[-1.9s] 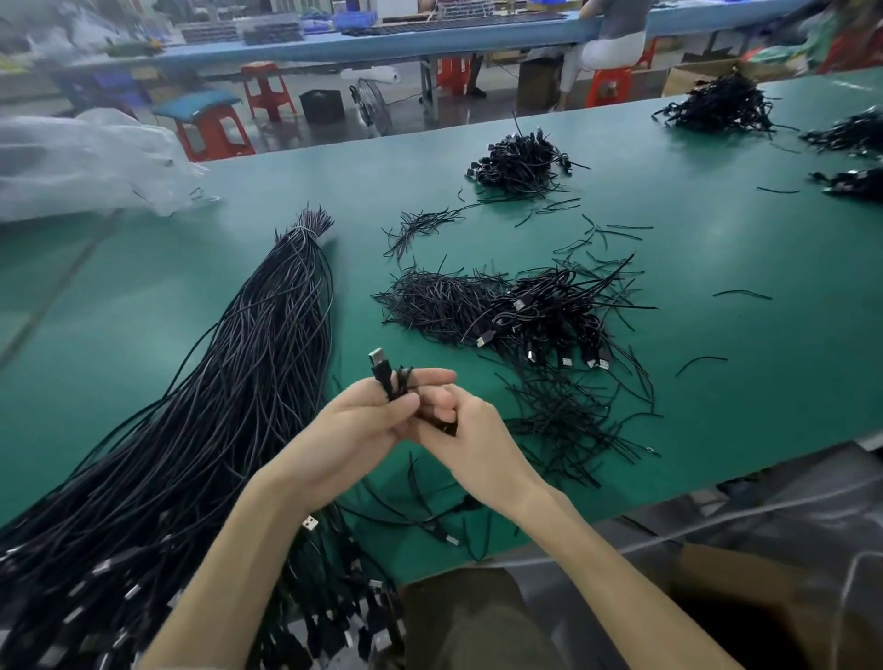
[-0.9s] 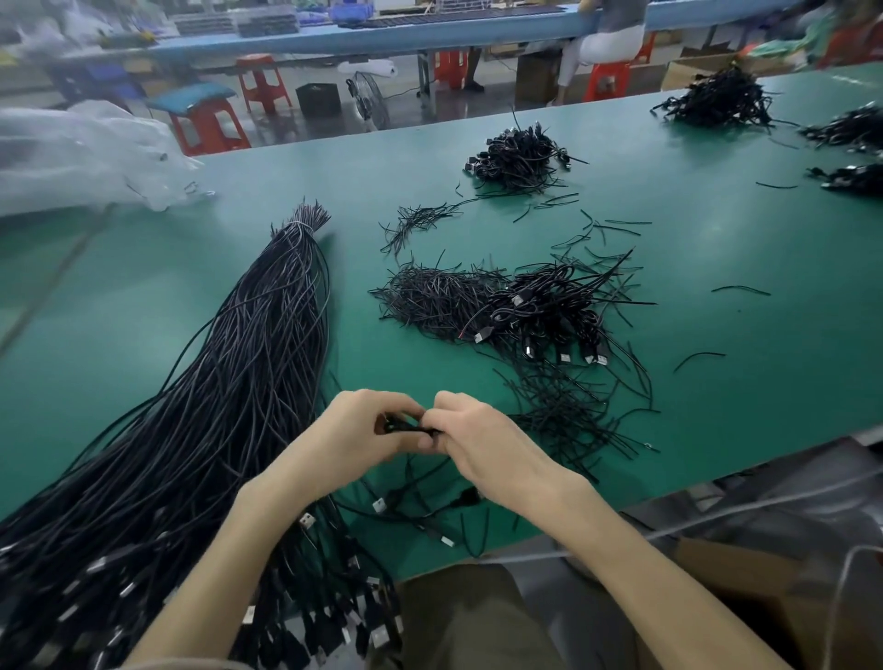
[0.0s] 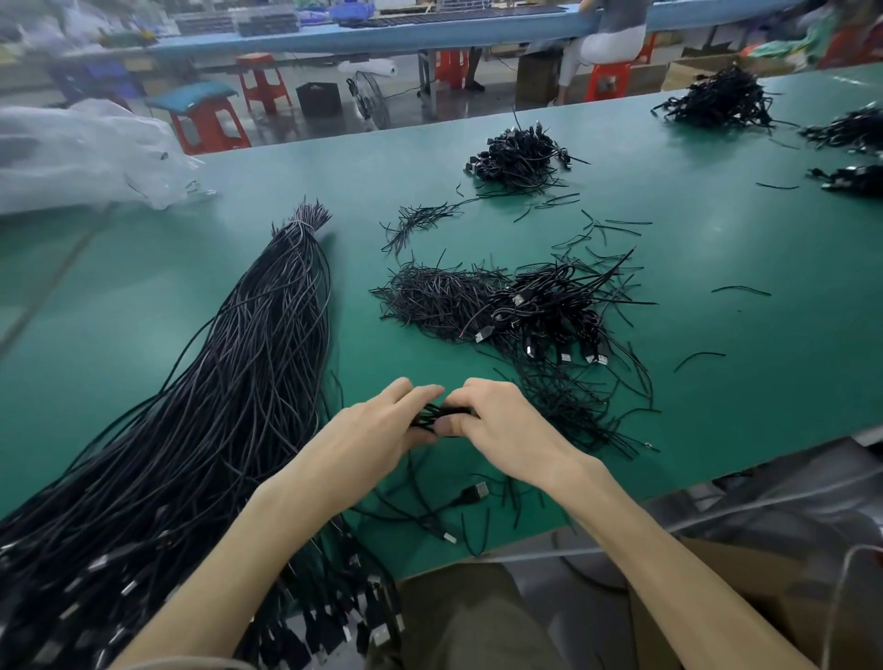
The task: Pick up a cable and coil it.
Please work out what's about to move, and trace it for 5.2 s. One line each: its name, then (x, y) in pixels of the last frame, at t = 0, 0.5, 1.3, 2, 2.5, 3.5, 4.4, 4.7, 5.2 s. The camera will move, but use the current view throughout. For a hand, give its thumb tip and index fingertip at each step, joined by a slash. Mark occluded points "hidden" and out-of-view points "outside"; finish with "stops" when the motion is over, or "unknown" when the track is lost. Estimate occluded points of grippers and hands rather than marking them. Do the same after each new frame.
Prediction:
black USB cable: (436, 414) (435, 412) (443, 419) (386, 364) (400, 366) (430, 394) (425, 378) (410, 363) (426, 373)
black twist tie: hidden hidden hidden (437, 414) (423, 385) (420, 404) hidden hidden hidden
left hand: (434, 433)/(439, 391) (427, 421)/(423, 426) (444, 411)/(428, 450) (381, 368)/(387, 396) (395, 369)/(399, 401) (416, 387)/(406, 422) (417, 390)/(423, 371) (407, 374)/(418, 350) (402, 349)/(423, 353)
right hand: (435, 419)/(439, 428) (440, 413)/(434, 406) (483, 419)/(446, 409) (456, 404)/(460, 407) (430, 385)/(433, 390) (416, 411)/(427, 410) (442, 378)/(444, 394) (418, 379)/(415, 387) (439, 374)/(448, 387)

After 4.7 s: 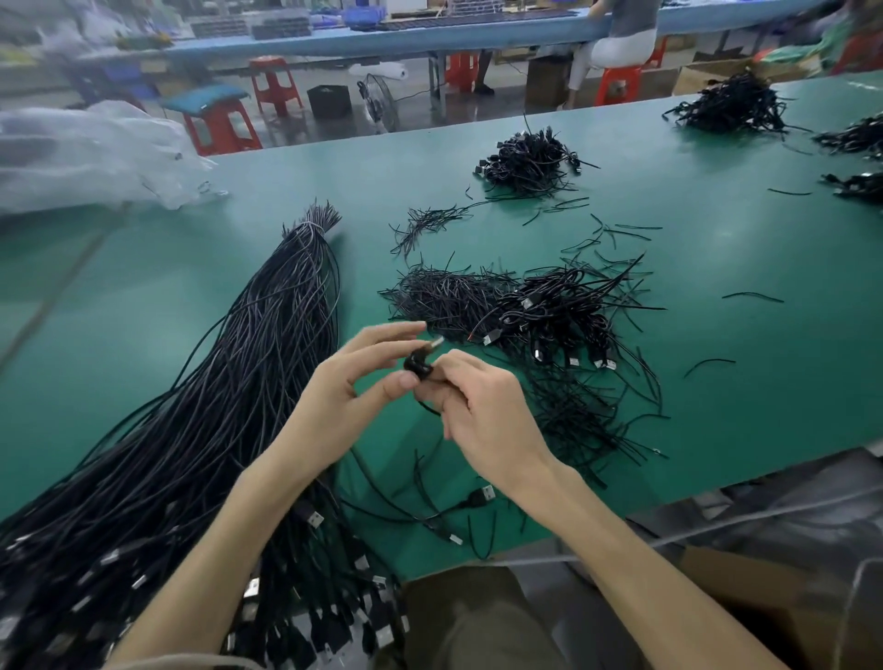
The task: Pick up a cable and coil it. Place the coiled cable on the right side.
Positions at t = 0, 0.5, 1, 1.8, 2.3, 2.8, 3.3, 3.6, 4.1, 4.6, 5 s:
black USB cable: (419, 365) (435, 374) (421, 403) (428, 401) (428, 409) (544, 300) (550, 307) (533, 313) (541, 313) hidden hidden
black USB cable: hidden hidden hidden hidden hidden hidden hidden (320, 365) (429, 391) (437, 398) (429, 358)
left hand: (416, 376)/(428, 352) (411, 351)/(432, 354) (426, 372)/(397, 412) (427, 414)/(438, 402) (435, 389)/(438, 430) (319, 395)/(283, 381) (290, 395)/(277, 415) (331, 371)/(313, 406) (431, 401)/(413, 431) (387, 439)/(364, 469) (342, 347)/(370, 371)
right hand: (427, 381)/(424, 389) (448, 376)/(457, 389) (436, 390)/(452, 403) (448, 402)/(452, 416) (445, 397)/(458, 415) (555, 288)/(549, 298) (569, 288)/(564, 301) (521, 323)/(524, 311) (456, 394)/(438, 395) (517, 367)/(504, 382) (503, 384)/(492, 404)

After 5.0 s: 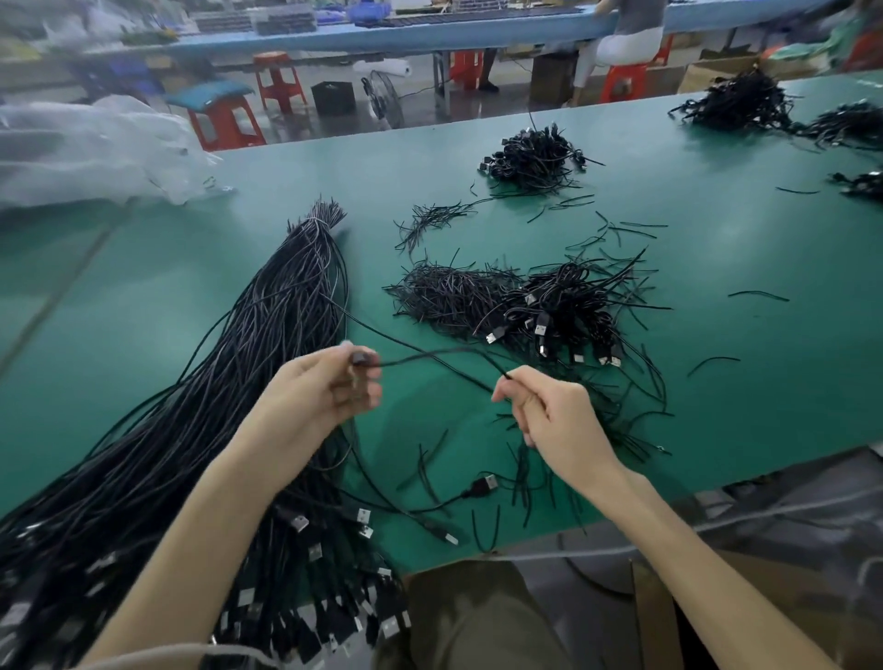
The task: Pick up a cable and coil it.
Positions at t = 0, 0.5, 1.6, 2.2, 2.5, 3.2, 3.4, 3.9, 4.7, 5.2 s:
black USB cable: (435, 354) (417, 396) (433, 400) (383, 377) (397, 373) (418, 387) (437, 380) (421, 415) (396, 365) (421, 378)
left hand: (348, 342)/(375, 366) (332, 318)/(336, 318) (444, 409)/(426, 463) (359, 326)/(361, 391) (394, 353)/(432, 367) (417, 342)/(436, 385) (421, 364)/(436, 401) (422, 392)/(402, 430) (384, 368)/(379, 408) (412, 385)/(412, 413)
right hand: (508, 380)/(497, 400) (474, 424)/(468, 439) (436, 377)/(471, 419) (439, 379)/(461, 422) (434, 348)/(438, 392) (404, 422)/(404, 365) (426, 418)/(424, 368) (465, 436)/(442, 426) (512, 411)/(520, 381) (498, 384)/(503, 385)

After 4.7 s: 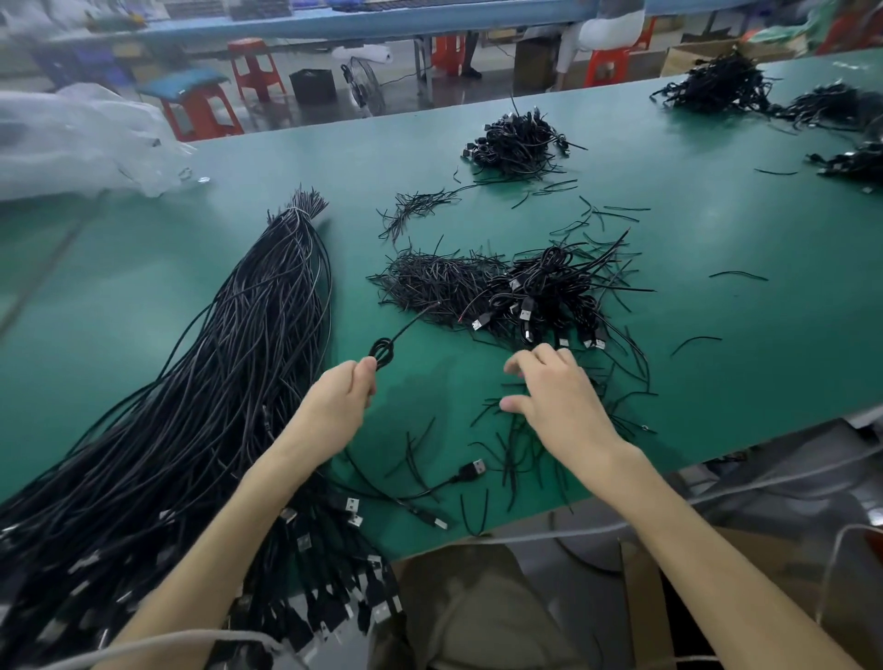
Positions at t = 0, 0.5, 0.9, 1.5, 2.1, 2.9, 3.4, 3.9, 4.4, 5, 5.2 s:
black USB cable: (381, 354) (406, 366) (415, 365) (435, 371) (420, 379) (408, 377) (428, 374) (416, 363) (413, 378) (423, 388) (414, 391)
black twist tie: hidden (484, 363) (477, 352) (419, 367) (416, 378) (412, 394) hidden hidden hidden hidden hidden
left hand: (369, 357)/(365, 396) (397, 372)/(398, 401) (407, 370)/(410, 400) (420, 363)/(427, 418) (403, 375)/(417, 423) (388, 372)/(383, 414) (414, 413)/(436, 359) (423, 345)/(416, 342) (386, 397)/(436, 347) (427, 368)/(424, 379) (422, 368)/(432, 383)
right hand: (499, 396)/(507, 366) (484, 369)/(489, 370) (476, 354)/(485, 355) (421, 365)/(457, 375) (413, 396)/(414, 357) (422, 395)/(427, 402) (452, 392)/(459, 395) (439, 370)/(448, 384) (442, 383)/(449, 392) (452, 374)/(459, 396) (448, 379)/(450, 396)

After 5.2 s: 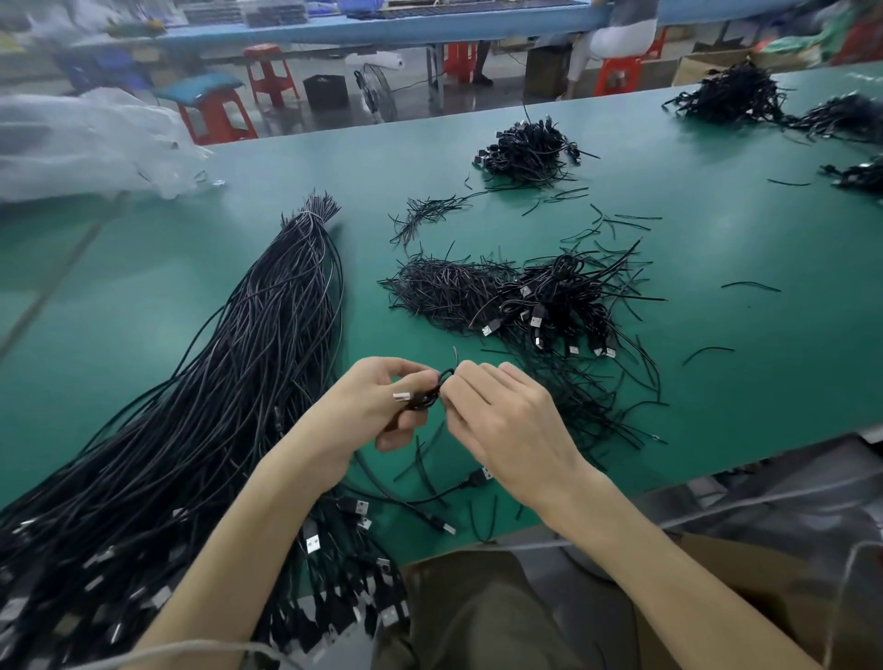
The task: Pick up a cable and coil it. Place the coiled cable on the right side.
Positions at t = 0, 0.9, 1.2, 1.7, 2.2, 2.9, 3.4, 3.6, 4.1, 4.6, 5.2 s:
black USB cable: (428, 395) (546, 264) (578, 240) (564, 251) (540, 289) hidden hidden hidden hidden hidden hidden
black USB cable: hidden hidden hidden (377, 344) (425, 368) (404, 358) (445, 403) (416, 415) (399, 432) (427, 392) (406, 385)
left hand: (434, 372)/(443, 388) (322, 393)/(282, 380) (313, 376)/(284, 400) (393, 347)/(378, 389) (480, 392)/(476, 424) (340, 329)/(357, 333) (426, 381)/(467, 435) (392, 350)/(403, 361) (399, 378)/(415, 439) (436, 374)/(481, 364) (416, 391)/(433, 380)
right hand: (460, 384)/(462, 401) (558, 263)/(552, 273) (579, 258)/(571, 267) (574, 244)/(563, 261) (446, 340)/(430, 376) (468, 391)/(497, 431) (468, 402)/(491, 447) (445, 448)/(478, 489) (459, 454)/(507, 484) (441, 403)/(438, 443) (436, 376)/(444, 417)

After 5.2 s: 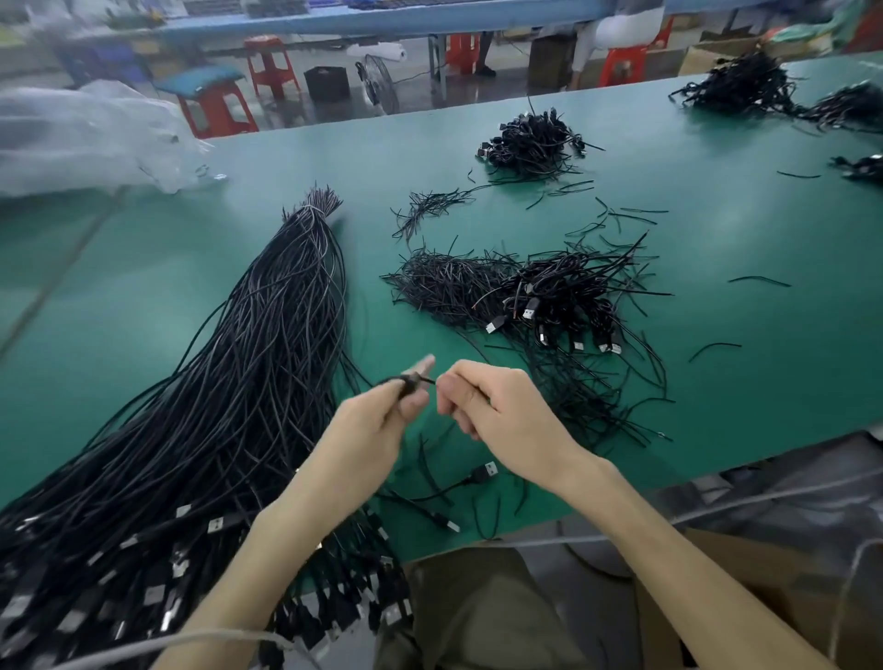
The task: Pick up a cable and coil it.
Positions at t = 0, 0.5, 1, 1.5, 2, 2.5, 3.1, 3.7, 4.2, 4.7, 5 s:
black USB cable: (410, 383) (425, 398) (399, 376) (438, 399) (435, 415) (442, 452) (428, 450) (439, 437) (453, 422) (445, 444) (448, 432)
left hand: (419, 388)/(436, 377) (445, 410)/(434, 461) (387, 329)/(434, 340) (453, 376)/(480, 414) (439, 417)/(421, 414) (448, 435)/(426, 472) (427, 443)/(435, 470) (457, 446)/(430, 462) (455, 439)/(436, 432) (446, 435)/(437, 469) (454, 429)/(452, 454)
right hand: (440, 374)/(448, 415) (458, 376)/(469, 408) (426, 401)/(424, 435) (439, 427)/(429, 376) (451, 430)/(437, 391) (468, 440)/(441, 438) (439, 454)/(427, 426) (482, 431)/(451, 434) (461, 424)/(478, 442) (462, 427)/(438, 407) (471, 426)/(438, 412)

